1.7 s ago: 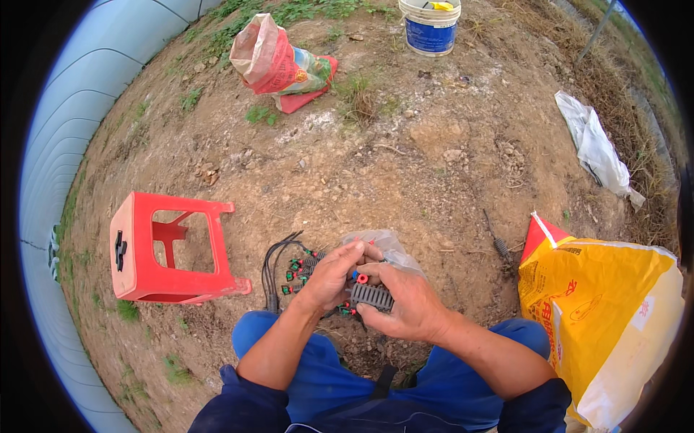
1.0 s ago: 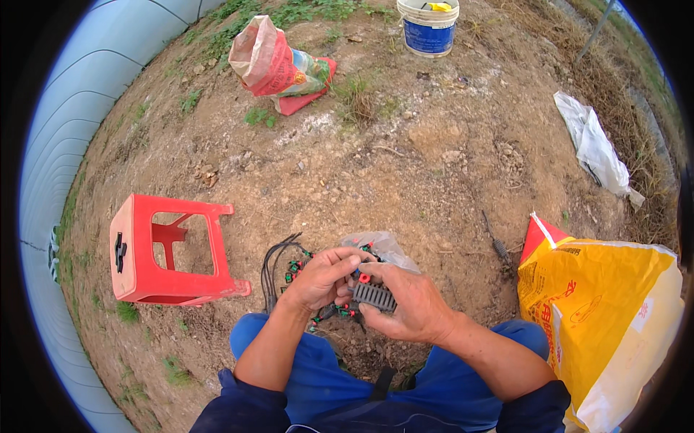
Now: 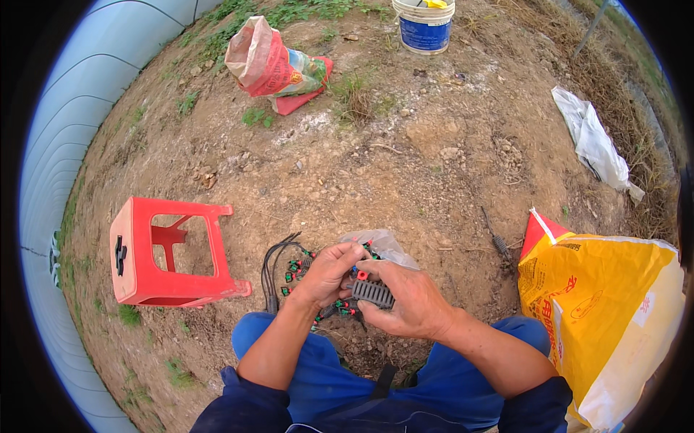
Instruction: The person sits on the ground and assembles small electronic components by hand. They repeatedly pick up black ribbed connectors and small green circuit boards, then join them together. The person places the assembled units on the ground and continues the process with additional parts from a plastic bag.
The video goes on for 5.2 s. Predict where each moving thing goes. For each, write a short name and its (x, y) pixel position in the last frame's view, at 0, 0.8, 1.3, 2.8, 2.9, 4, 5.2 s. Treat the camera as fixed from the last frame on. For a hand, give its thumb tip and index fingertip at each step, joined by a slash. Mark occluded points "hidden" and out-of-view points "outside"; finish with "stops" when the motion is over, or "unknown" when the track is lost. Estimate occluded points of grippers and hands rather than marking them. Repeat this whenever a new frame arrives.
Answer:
black ribbed weight with tube and red nozzle: (372, 292) (377, 290) (378, 282) (342, 288) (343, 283) hidden hidden
black ribbed weight with thin tube: hidden hidden hidden (364, 303) (376, 305) (421, 275) (426, 290)
left hand: (356, 247)/(365, 263) (359, 239)/(368, 258) (353, 239)/(360, 260) (330, 282)/(319, 285) (332, 283)/(322, 280) (381, 231)/(385, 234) (377, 246)/(381, 249)
right hand: (364, 307)/(364, 266) (369, 304)/(370, 267) (372, 293)/(377, 265) (373, 308)/(383, 308) (390, 296)/(400, 294) (423, 285)/(423, 267) (427, 304)/(421, 275)

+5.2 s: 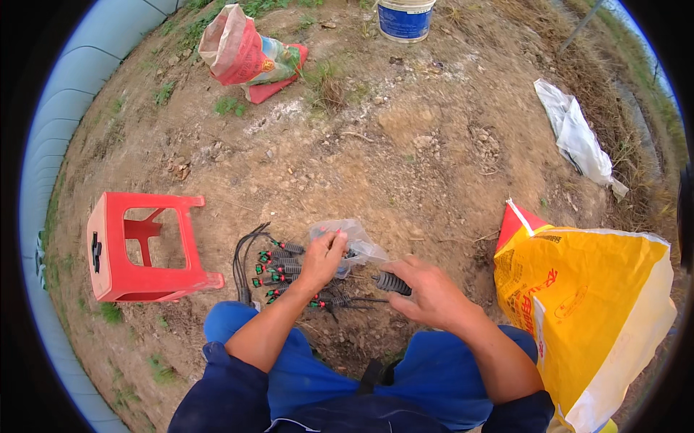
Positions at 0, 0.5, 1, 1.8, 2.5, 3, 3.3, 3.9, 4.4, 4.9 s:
black ribbed weight with thin tube: (391, 283) (403, 286) (413, 290) (406, 277) (355, 304) (348, 298) (344, 301) (345, 299) (355, 284) (351, 281)
small red and green sprinkler nozzle: hidden hidden hidden (351, 272) (312, 283) (313, 275) (311, 281) (315, 280) (319, 268) (316, 266)
left hand: (344, 236)/(350, 239) (340, 247)/(339, 243) (337, 247)/(333, 242) (351, 262)/(372, 257) (325, 249)/(342, 254) (320, 234)/(341, 242) (314, 232)/(343, 243) (308, 231)/(338, 237) (307, 234)/(322, 253) (302, 234)/(317, 254)
right hand: (393, 297)/(386, 267) (405, 303)/(400, 273) (415, 303)/(409, 273) (403, 294)/(393, 260) (349, 321)/(347, 287) (340, 316)/(340, 280) (339, 316)/(340, 286) (343, 314)/(342, 281) (349, 301)/(349, 270) (346, 297)/(346, 263)

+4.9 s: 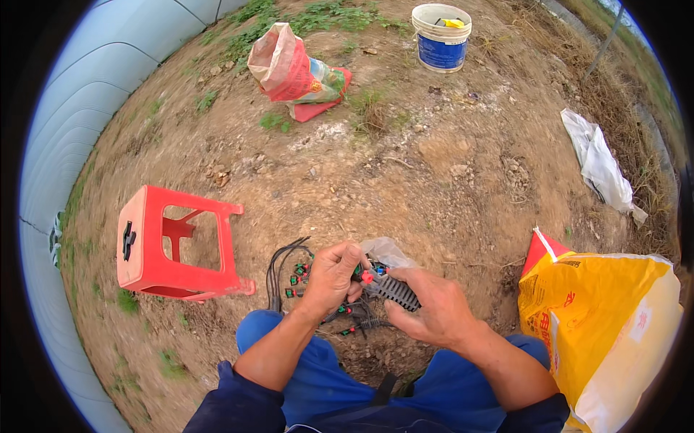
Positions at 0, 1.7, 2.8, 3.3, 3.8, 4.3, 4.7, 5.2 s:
black ribbed weight with thin tube: (397, 291) (389, 306) (383, 306) (378, 310) (369, 301) (359, 281) (339, 304) (343, 298)
small red and green sprinkler nozzle: (364, 276) (356, 282) (361, 289) (360, 293) (348, 286) (338, 273) (319, 298) hidden
left hand: (355, 246)/(365, 266) (341, 244)/(356, 262) (355, 248)/(360, 276) (353, 256)/(357, 284) (338, 250)/(344, 277) (330, 244)/(332, 270) (323, 282)/(312, 289) (332, 288)/(324, 281)
right hand: (392, 305)/(395, 274) (383, 321)/(387, 286) (381, 318)/(392, 294) (367, 322)/(378, 293) (358, 309)/(365, 286) (352, 286)/(359, 266) (358, 320)/(363, 315) (364, 309)/(372, 296)

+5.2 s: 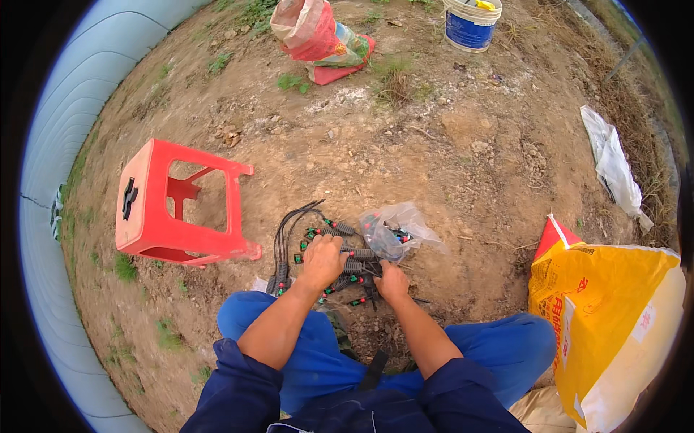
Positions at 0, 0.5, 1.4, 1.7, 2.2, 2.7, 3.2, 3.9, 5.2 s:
bunch of black sprinkler assemblies with tubes: (349, 276) (359, 269) (284, 251) (304, 264) (338, 273) (350, 276) (350, 276) (350, 276) hidden
left hand: (345, 255)/(336, 246) (357, 279)/(363, 253) (302, 204)/(291, 229) (331, 228)/(321, 254) (386, 279)/(371, 274) (362, 288)/(346, 265) (298, 382)/(285, 350) (341, 201)/(315, 207) (430, 13)/(420, 19)
right hand: (374, 280)/(383, 266) (374, 276)/(379, 267) (364, 252)/(368, 248) (355, 250)/(355, 246) (393, 268)/(394, 267) (411, 237)/(415, 236) (421, 302)/(427, 298) (566, 249)/(566, 255) (455, 14)/(469, 29)

